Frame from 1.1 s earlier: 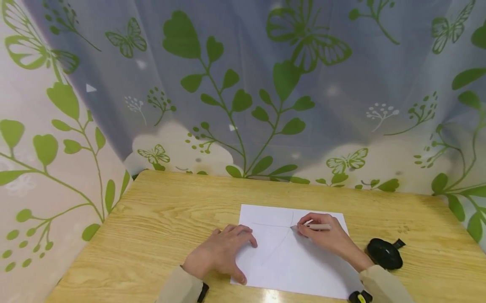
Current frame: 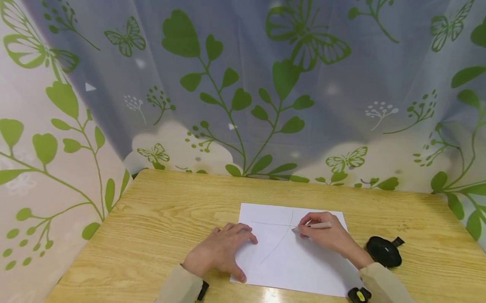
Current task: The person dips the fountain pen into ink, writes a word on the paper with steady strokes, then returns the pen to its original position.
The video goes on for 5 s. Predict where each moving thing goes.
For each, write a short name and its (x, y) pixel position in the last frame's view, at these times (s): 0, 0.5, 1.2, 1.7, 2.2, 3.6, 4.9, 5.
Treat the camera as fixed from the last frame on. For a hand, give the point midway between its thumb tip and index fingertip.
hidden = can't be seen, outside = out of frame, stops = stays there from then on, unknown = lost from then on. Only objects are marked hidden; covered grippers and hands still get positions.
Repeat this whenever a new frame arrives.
beige fountain pen: (313, 226) (314, 228) (316, 232) (319, 236) (322, 239) (334, 255) (343, 262) (343, 262)
right hand: (295, 224) (297, 226) (298, 229) (299, 233) (302, 236) (314, 252) (322, 262) (323, 261)

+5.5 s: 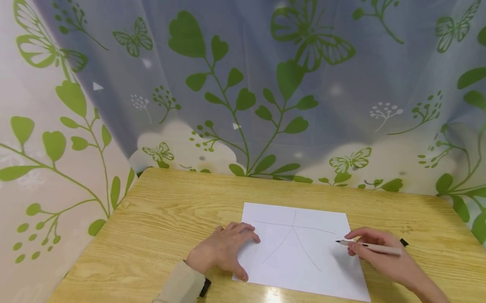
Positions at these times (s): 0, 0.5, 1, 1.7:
beige fountain pen: (369, 247) (384, 234) (397, 242) hidden
right hand: (342, 236) (361, 224) (382, 227) unknown

